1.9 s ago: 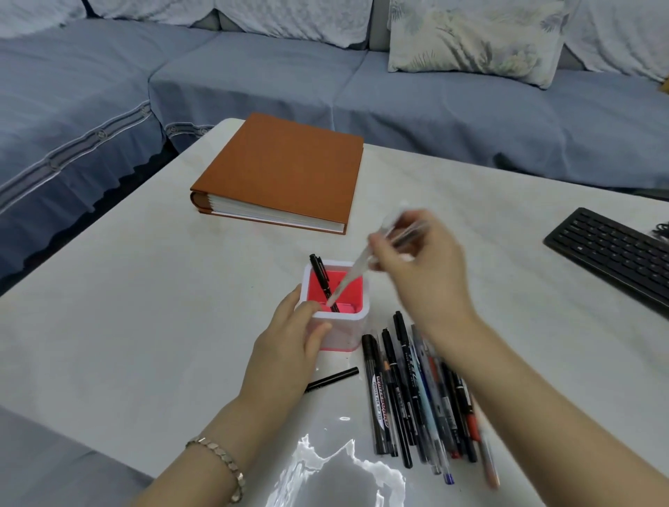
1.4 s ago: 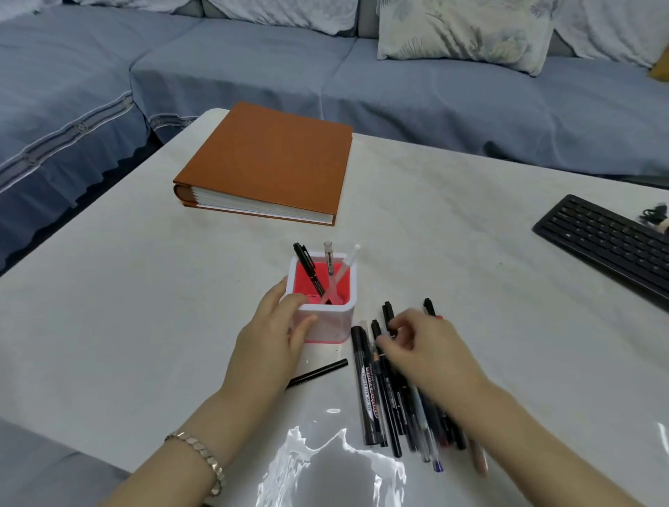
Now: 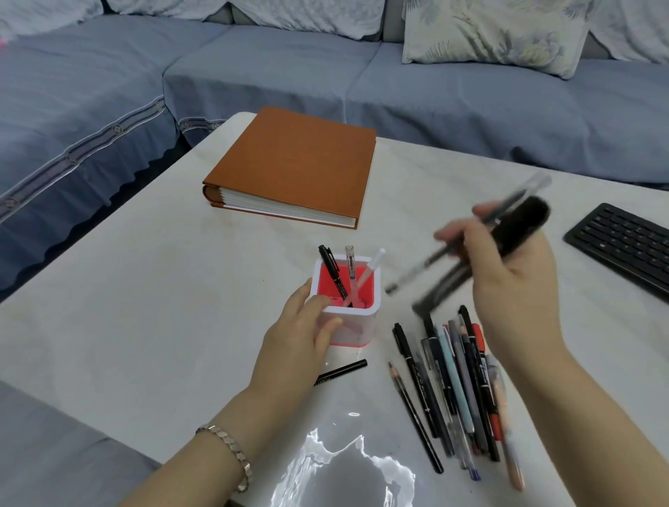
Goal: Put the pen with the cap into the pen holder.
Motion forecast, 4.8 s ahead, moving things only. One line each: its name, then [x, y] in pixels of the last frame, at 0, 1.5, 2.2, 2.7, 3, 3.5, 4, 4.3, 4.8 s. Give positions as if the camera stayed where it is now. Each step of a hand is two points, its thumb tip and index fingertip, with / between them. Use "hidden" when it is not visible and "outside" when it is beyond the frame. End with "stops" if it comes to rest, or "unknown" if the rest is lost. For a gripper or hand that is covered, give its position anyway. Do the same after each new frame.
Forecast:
thick black marker and clear pen: [476, 249] [410, 282] stops
black marker and clear-capped pen: [479, 382] [561, 278] [435, 276] stops
red marker and peach pen: [498, 402] [498, 402] [498, 402] [498, 402] [502, 396] [518, 343] [481, 245] [450, 261] [498, 240]
left hand: [333, 315]/[336, 304] [373, 322]/[374, 310] stops
right hand: [457, 218]/[443, 222] [531, 272]/[522, 263] [414, 252]/[422, 207] [486, 336]/[507, 329] [475, 362]/[491, 353] [512, 319]/[515, 309] [474, 228]/[474, 197] [437, 252]/[432, 229] [500, 224]/[513, 208]

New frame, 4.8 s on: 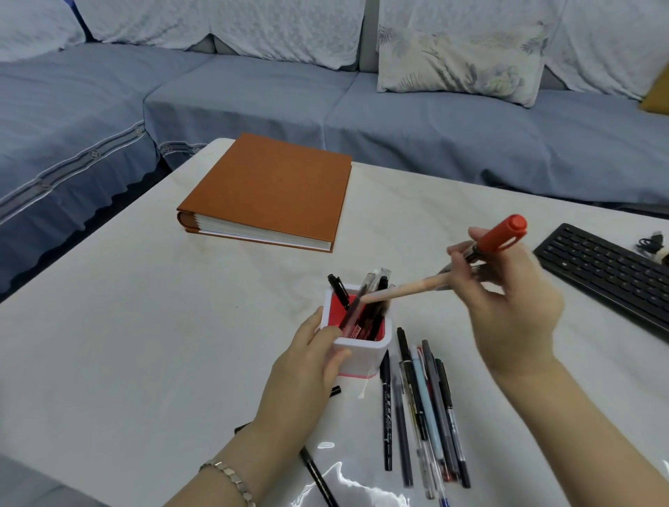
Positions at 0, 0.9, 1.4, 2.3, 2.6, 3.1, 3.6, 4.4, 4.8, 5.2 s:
white and pink pen holder: [356, 333] [353, 338] [358, 336] [478, 395] [482, 396] [548, 418] [570, 417] [533, 399] [537, 400] [559, 409]
red marker and peach pen: [455, 267] [388, 307] [586, 389] stops
slim black pen: [333, 392] [333, 392] [333, 392] [275, 400] [314, 416] [495, 294] [540, 373] [508, 361] [508, 361] hidden
black pencil: [318, 478] [318, 478] [318, 478] [318, 478] [309, 494] [519, 314] [522, 327] [525, 342] [525, 342] hidden
thin black marker and gray gel pen: [395, 418] [395, 418] [395, 418] [395, 418] [395, 418] [395, 418] [395, 418] [392, 401] [465, 315] [540, 362]
left hand: [344, 349]/[347, 335] [347, 345]/[345, 334] [343, 341]/[347, 331] [298, 397]/[270, 418] [331, 413]/[309, 438] [501, 255]/[534, 250] [542, 354]/[577, 339] [394, 393]/[386, 382] [461, 301]/[482, 299] [534, 368]/[582, 319]
right hand: [454, 253]/[464, 238] [368, 311]/[394, 272] [339, 363]/[396, 269] [453, 401]/[494, 347] [460, 403]/[501, 349] [507, 422]/[571, 369] [513, 414]/[570, 376] [520, 415]/[544, 347] [517, 413]/[552, 349] [513, 404]/[553, 358]

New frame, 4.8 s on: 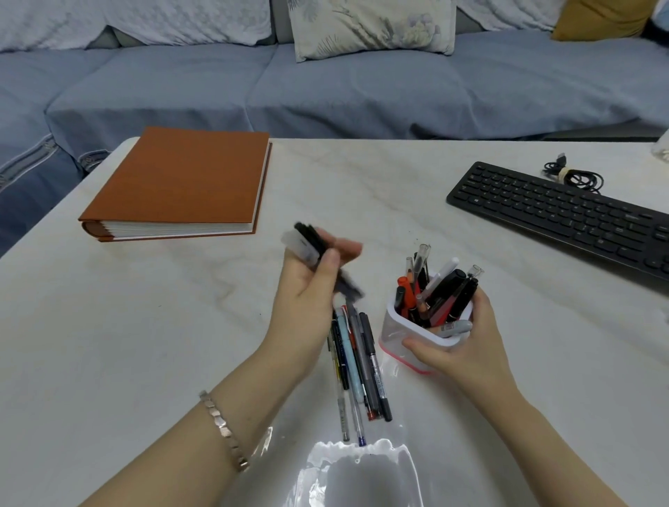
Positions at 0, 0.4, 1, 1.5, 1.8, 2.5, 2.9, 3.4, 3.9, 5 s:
white and pink pen holder: [423, 327] [437, 331] [424, 328] [423, 329] [422, 330] [438, 332] [437, 330] [426, 326] [425, 326] [437, 330]
thin black marker and gray gel pen: [322, 261] [411, 292] [444, 319] stops
twin-tip black marker and clear pen: [339, 363] [339, 363] [339, 363] [331, 353] [321, 348] [409, 278] [421, 286] [423, 299] [423, 299] hidden
blue ballpoint and light blue pen: [351, 368] [351, 368] [351, 368] [351, 368] [351, 368] [351, 368] [351, 368] [351, 368] [340, 348] [411, 276]
left hand: [333, 251]/[341, 243] [419, 300]/[437, 243] [347, 332]/[323, 305] [342, 341]/[327, 334] [328, 319]/[330, 335] [415, 283]/[430, 256] [410, 291]/[422, 246] [382, 277]/[375, 239] [345, 349]/[332, 341] [418, 280]/[432, 224]
right hand: [406, 344]/[438, 279] [401, 336]/[431, 286] [406, 344]/[441, 283] [405, 346]/[442, 284] [406, 347]/[443, 285] [403, 333]/[435, 299] [398, 336]/[435, 292] [401, 345]/[441, 281] [401, 345]/[444, 284] [399, 330]/[431, 291]

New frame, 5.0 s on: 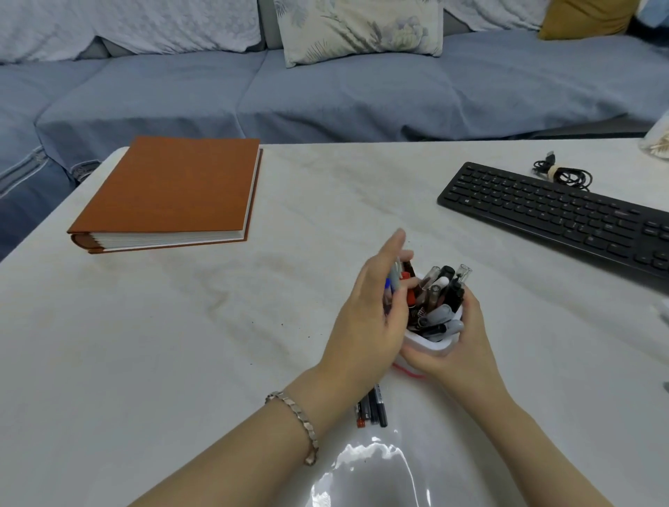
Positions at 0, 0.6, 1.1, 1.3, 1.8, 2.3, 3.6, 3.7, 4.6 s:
blue ballpoint and light blue pen: [392, 284] [401, 315] stops
gray pen and red pen: [362, 411] [354, 363] [334, 361] [316, 318] [385, 261] [400, 293] [397, 300] stops
black pen and frosted-cap pen: [377, 406] [377, 406] [377, 406] [377, 406] [377, 406] [377, 406] [303, 245] [327, 229] [409, 279]
left hand: [406, 285]/[415, 230] [366, 340]/[336, 307] [339, 353]/[330, 352] [325, 320]/[329, 331] [402, 273]/[406, 246] [405, 269]/[424, 223] [317, 229]/[318, 207] [342, 213]/[341, 192] [416, 264]/[423, 238]
right hand: [389, 335]/[420, 295] [394, 348]/[424, 289] [394, 343]/[425, 292] [396, 349]/[431, 289] [388, 337]/[423, 286] [393, 350]/[436, 282] [400, 349]/[432, 283] [400, 351]/[433, 284] [392, 338]/[429, 289]

